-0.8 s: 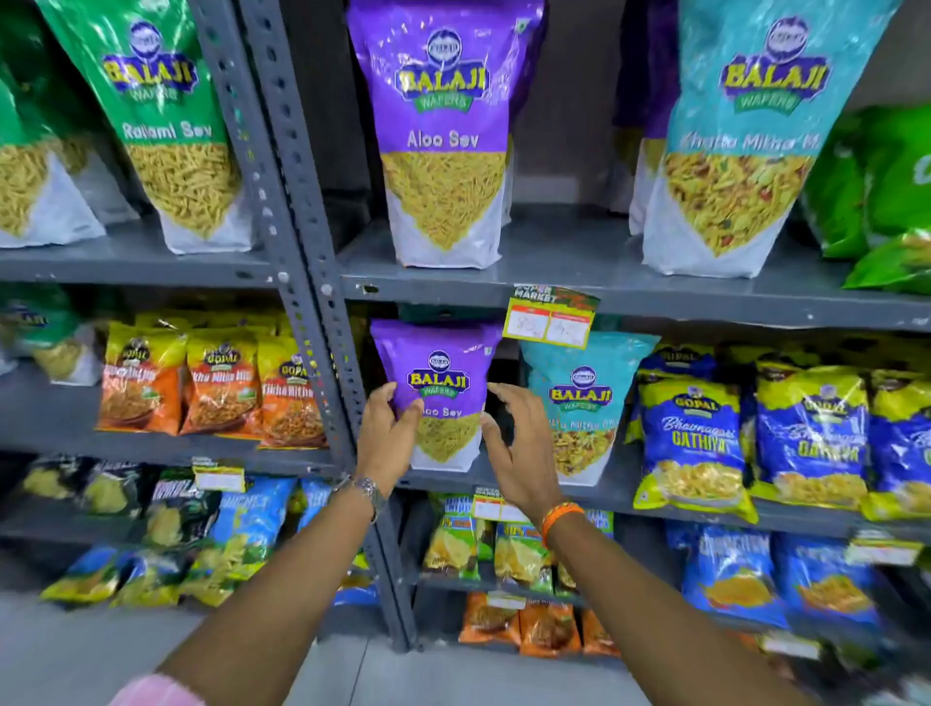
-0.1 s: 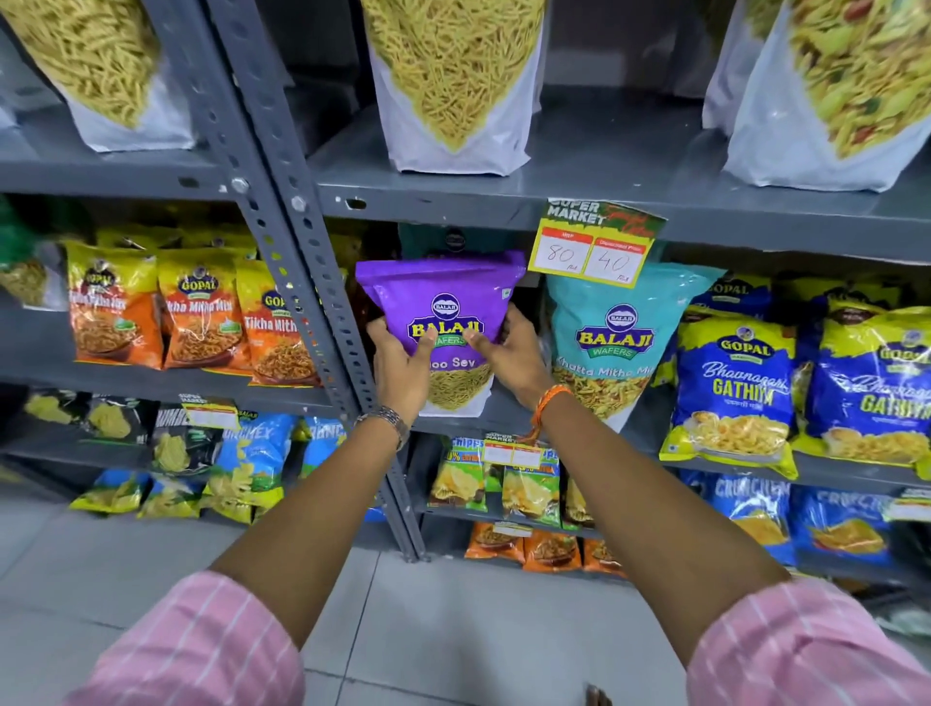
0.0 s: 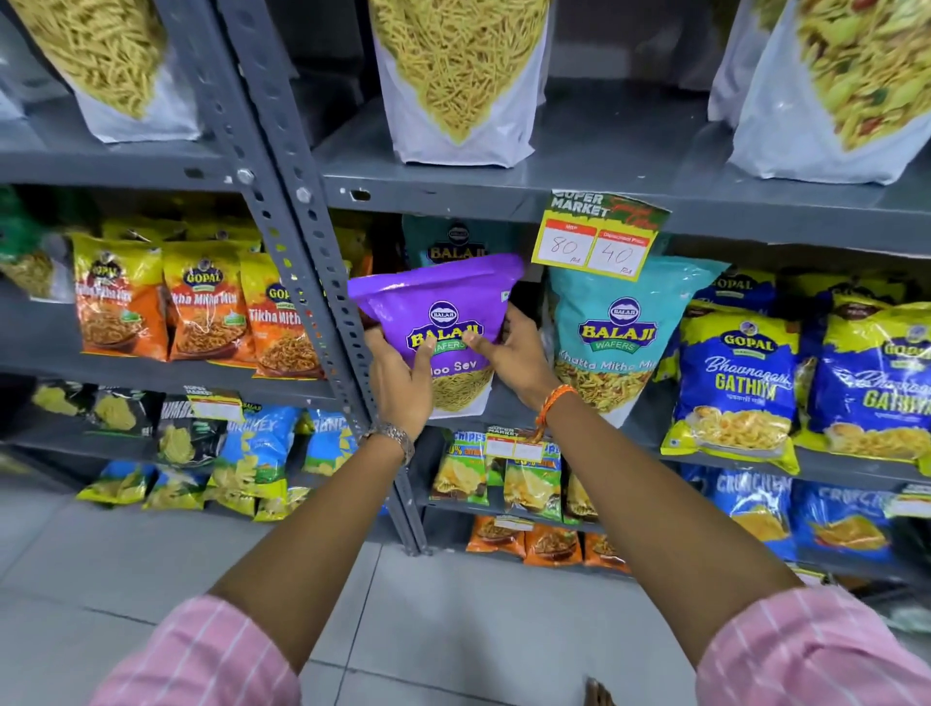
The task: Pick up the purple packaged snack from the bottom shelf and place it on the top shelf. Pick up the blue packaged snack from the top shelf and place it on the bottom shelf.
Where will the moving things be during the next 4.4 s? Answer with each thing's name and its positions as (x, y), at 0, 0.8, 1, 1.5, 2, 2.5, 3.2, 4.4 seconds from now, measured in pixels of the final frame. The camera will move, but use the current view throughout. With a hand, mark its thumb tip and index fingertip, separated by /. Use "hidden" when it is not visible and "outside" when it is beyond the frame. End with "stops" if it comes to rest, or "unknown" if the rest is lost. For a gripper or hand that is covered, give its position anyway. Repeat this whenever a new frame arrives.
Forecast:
purple Aloo Sev snack bag: (441, 338) (589, 261) outside outside stops
teal Khatta Mitha snack bag: (847, 76) (847, 76) (847, 76) (847, 76) (847, 76) outside outside (521, 341)
left hand: (431, 338)/(399, 333) (564, 223)/(480, 183) outside outside outside (924, 140)/(831, 88) outside/(866, 68) (520, 478)/(481, 381)
right hand: (465, 337)/(476, 313) (659, 227)/(671, 176) outside outside outside outside outside (580, 325)/(583, 295)

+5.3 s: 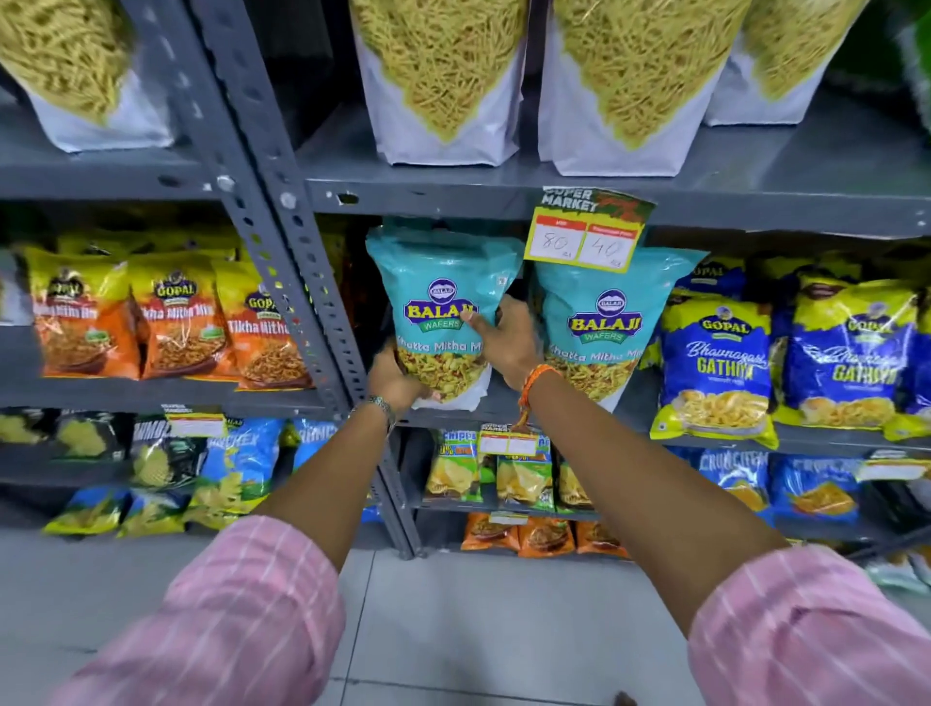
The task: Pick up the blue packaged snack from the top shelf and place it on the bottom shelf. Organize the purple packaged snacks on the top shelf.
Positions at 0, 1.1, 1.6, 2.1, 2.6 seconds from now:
purple Aloo Sev snack bag: (637, 51) (637, 51) outside outside outside
left hand: (443, 398)/(418, 348) (570, 175)/(500, 97) (653, 140)/(576, 55) (810, 107)/(706, 43) (827, 125)/(744, 66)
right hand: (463, 316)/(479, 322) (719, 78)/(799, 34) (683, 22)/outside outside (906, 18)/outside

